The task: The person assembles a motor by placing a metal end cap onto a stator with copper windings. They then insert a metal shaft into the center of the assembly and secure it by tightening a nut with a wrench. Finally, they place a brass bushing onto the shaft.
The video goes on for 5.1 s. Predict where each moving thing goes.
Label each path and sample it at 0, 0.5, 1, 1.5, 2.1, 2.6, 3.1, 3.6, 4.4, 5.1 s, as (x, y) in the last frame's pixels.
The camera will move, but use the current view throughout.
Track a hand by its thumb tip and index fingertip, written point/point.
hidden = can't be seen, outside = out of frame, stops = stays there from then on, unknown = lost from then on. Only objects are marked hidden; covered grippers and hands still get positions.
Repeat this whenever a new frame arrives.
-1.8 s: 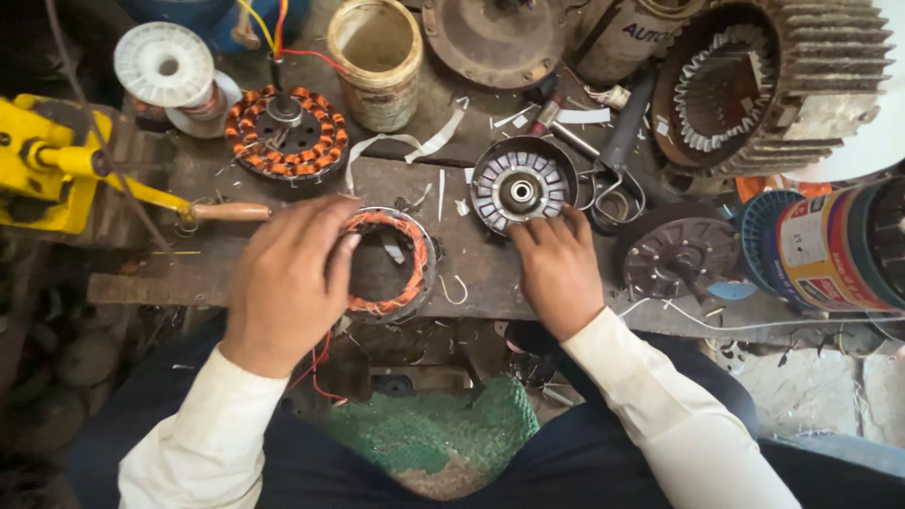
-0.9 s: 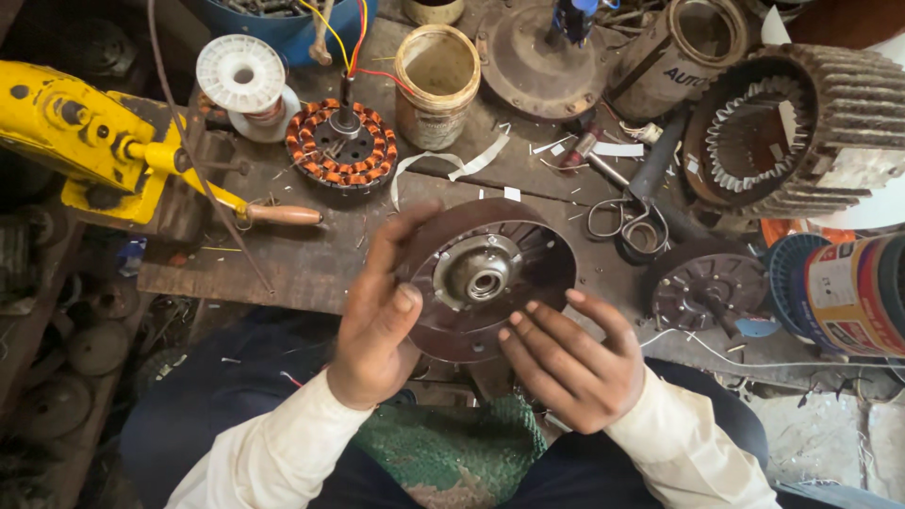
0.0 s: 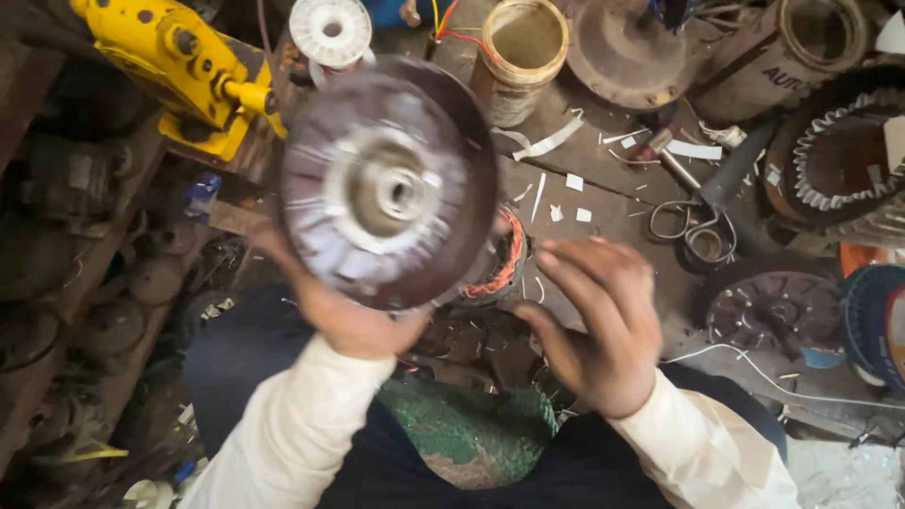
dark brown metal end cap: (387, 187) (326, 182) (378, 182) (373, 199) (351, 201) (504, 261) (573, 247) (614, 238) (588, 300) (574, 305)
ring stator with copper windings and red and black leads: (484, 254) (478, 253) (542, 251) (543, 260) (540, 246) stops
left hand: (258, 228)/(360, 150) (201, 220)/(291, 130) (256, 199)/(342, 113) (249, 208)/(324, 133) (243, 235)/(320, 161) (448, 295)/(456, 163) (555, 244)/(526, 167) (550, 215)/(552, 173) (539, 235)/(527, 255) (539, 233)/(518, 260)
right hand: (521, 306)/(548, 257) (501, 306)/(483, 282) (544, 321)/(537, 277) (539, 335)/(538, 291) (497, 372)/(463, 324) (506, 382)/(556, 298) (615, 312)/(629, 279) (734, 241)/(673, 219) (705, 251)/(635, 234) (672, 256)/(615, 235)

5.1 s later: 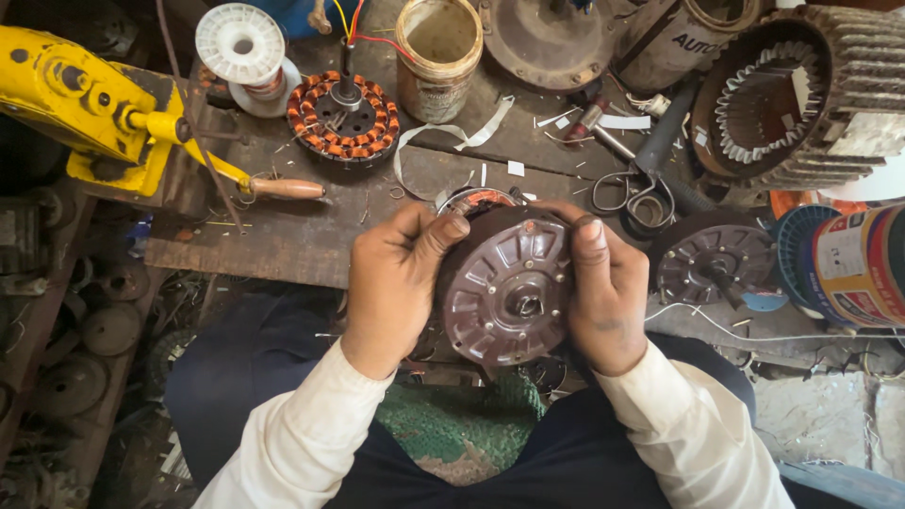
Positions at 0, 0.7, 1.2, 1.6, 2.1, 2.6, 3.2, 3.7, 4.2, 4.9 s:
dark brown metal end cap: (509, 287) (511, 240) (521, 199) (516, 214) (482, 231) (529, 219) (555, 200) (520, 239) (519, 249) (508, 234)
left hand: (461, 221)/(449, 251) (438, 198)/(461, 182) (441, 235)/(441, 185) (435, 244)/(445, 203) (364, 221)/(409, 219) (376, 206)/(390, 204) (457, 291)/(432, 257) (442, 295)/(443, 257) (467, 294)/(439, 253) (457, 284)/(434, 254)
right hand: (590, 223)/(540, 210) (589, 206)/(556, 179) (589, 191)/(570, 156) (585, 213)/(574, 172) (543, 248)/(563, 186) (599, 237)/(604, 175) (610, 193)/(591, 167) (562, 220)/(556, 198) (563, 216)/(556, 201) (553, 200)/(544, 192)

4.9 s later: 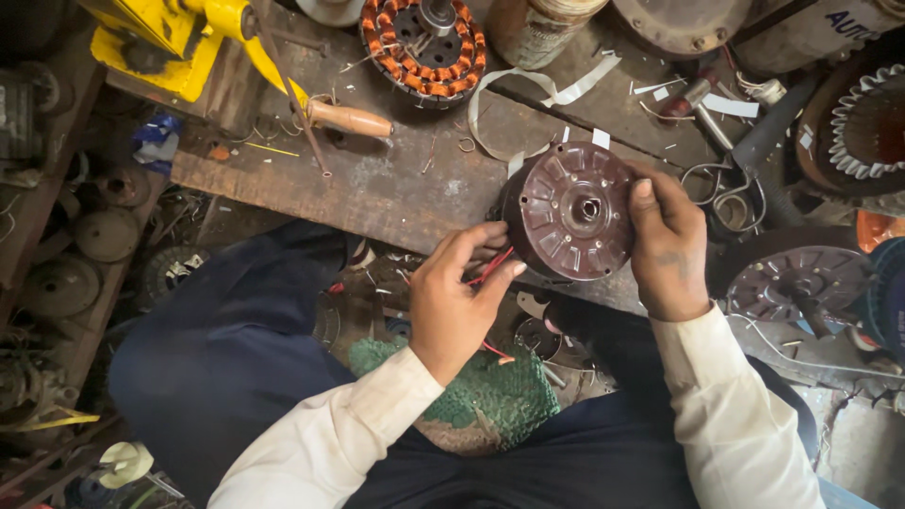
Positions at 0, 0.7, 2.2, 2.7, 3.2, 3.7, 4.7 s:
dark brown metal end cap: (574, 212) (575, 184) (316, 238) (404, 276) (461, 362) (481, 368) (449, 350)
left hand: (516, 263)/(497, 226) (471, 222)/(474, 162) (252, 228)/(332, 158) (370, 234)/(434, 190) (490, 300)/(547, 287) (428, 261)/(490, 265) (463, 291)/(523, 276)
right hand: (640, 183)/(626, 171) (626, 279)/(712, 217) (481, 341)/(455, 296) (574, 336)/(570, 317) (581, 353)/(587, 316) (682, 362)/(749, 287) (556, 353)/(553, 324)

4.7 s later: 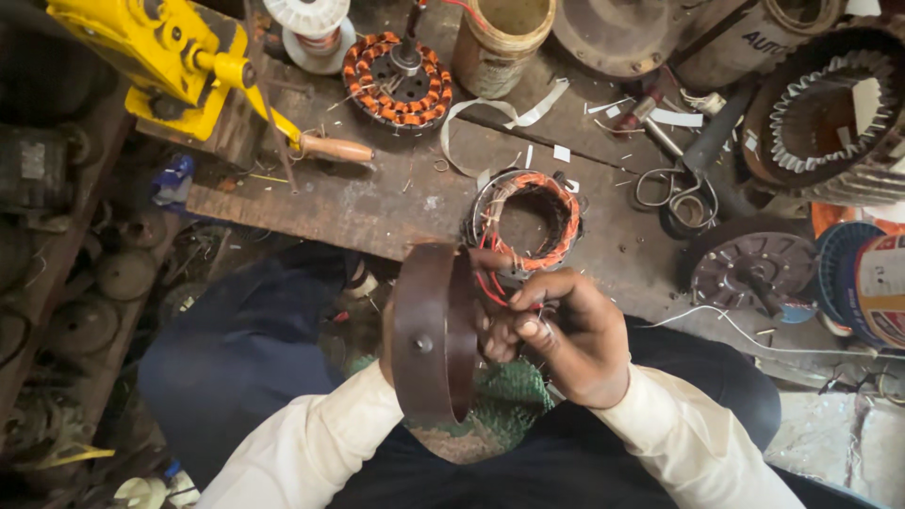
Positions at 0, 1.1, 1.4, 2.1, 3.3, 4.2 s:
dark brown metal end cap: (434, 336) (413, 325) (429, 341) (453, 370) (445, 364) (459, 353)
left hand: (442, 282)/(496, 269) (442, 294)/(451, 250) (461, 315)/(465, 274) (385, 284)/(431, 279) (387, 290)/(432, 269) (406, 291)/(445, 276)
right hand: (524, 328)/(520, 303) (490, 309)/(496, 282) (481, 303)/(490, 268) (458, 295)/(468, 287) (442, 301)/(453, 284) (458, 290)/(475, 280)

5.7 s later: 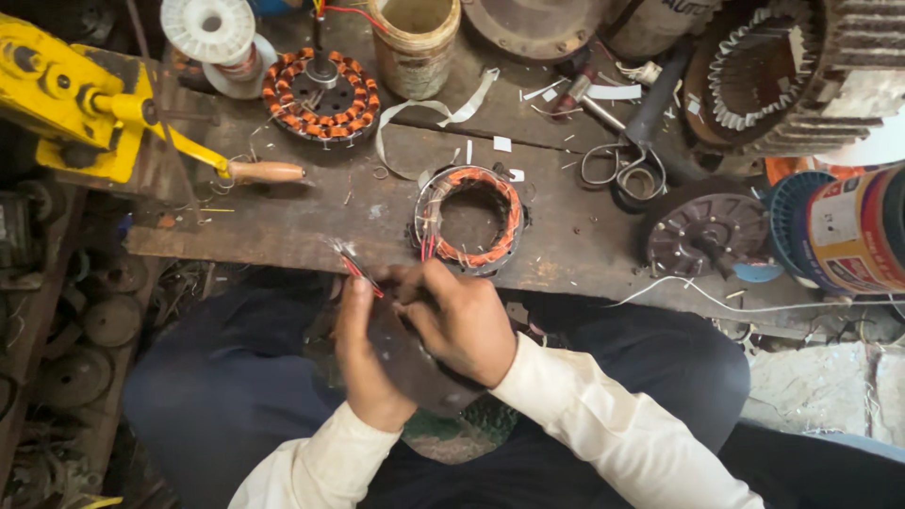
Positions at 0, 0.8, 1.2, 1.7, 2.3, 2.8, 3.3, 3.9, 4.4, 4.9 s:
dark brown metal end cap: (421, 356) (486, 276) (482, 214) (482, 210) (477, 216) (485, 213) (450, 199) (456, 240) (490, 270) (483, 263)
ring stator with copper windings and red and black leads: (471, 221) (471, 221) (471, 221) (471, 221) (471, 221) (472, 220) (393, 216) (378, 221) (429, 188) (449, 188)
left hand: (351, 286)/(373, 270) (327, 265)/(355, 268) (340, 279)/(371, 276) (449, 293)/(417, 262) (456, 284)/(416, 252) (453, 266)/(413, 222) (333, 232)/(358, 154) (327, 245)/(377, 153) (357, 269)/(410, 164) (381, 240)/(449, 161)
right hand: (400, 306)/(413, 289) (528, 276)/(550, 230) (505, 173)/(516, 153) (495, 169)/(495, 145) (487, 189)/(489, 154) (505, 180)/(514, 165) (510, 209)/(472, 196) (438, 351)/(507, 185) (447, 367)/(538, 261) (458, 344)/(503, 263)

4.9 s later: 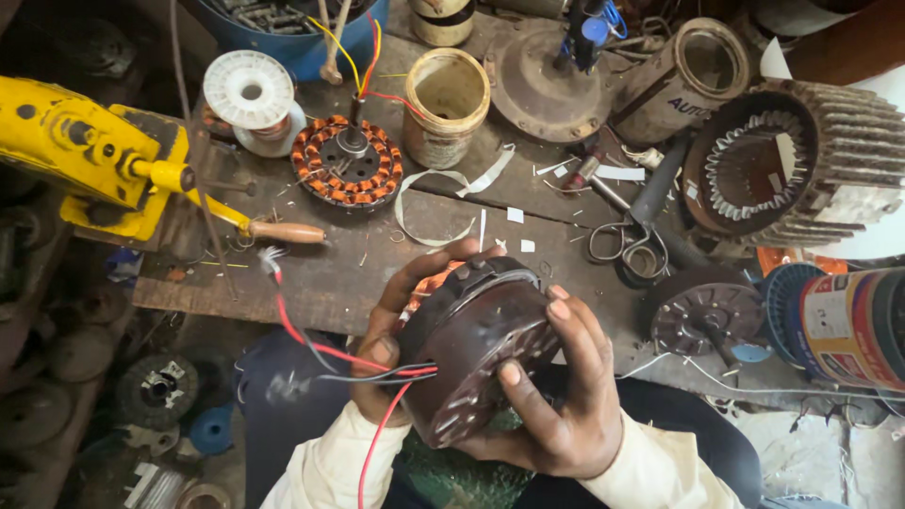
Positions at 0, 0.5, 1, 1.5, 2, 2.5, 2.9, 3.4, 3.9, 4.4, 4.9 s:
dark brown metal end cap: (484, 362) (494, 372) (506, 366) (514, 348) (509, 341) (503, 329) (486, 337) (536, 359) (537, 334) (531, 338) (518, 348)
ring stator with copper windings and red and black leads: (455, 304) (459, 315) (461, 321) (458, 319) (449, 311) (446, 313) (440, 278) (500, 293) (517, 273) (510, 279) (506, 286)
left hand: (385, 345)/(453, 256) (400, 376)/(444, 280) (416, 378)/(460, 277) (449, 397)/(456, 263) (436, 380)/(442, 255) (462, 402)/(436, 254) (383, 342)/(435, 240) (448, 363)/(487, 253) (506, 359)/(484, 248) (498, 351)/(481, 268) (477, 348)/(465, 270)
right hand: (454, 433)/(505, 368) (458, 444)/(524, 381) (479, 433)/(535, 368) (480, 428)/(536, 342) (480, 417)/(536, 333) (483, 414)/(522, 316) (531, 332)/(562, 233) (617, 357)/(582, 283) (605, 332)/(587, 271) (601, 333)/(585, 279) (596, 351)/(574, 285)

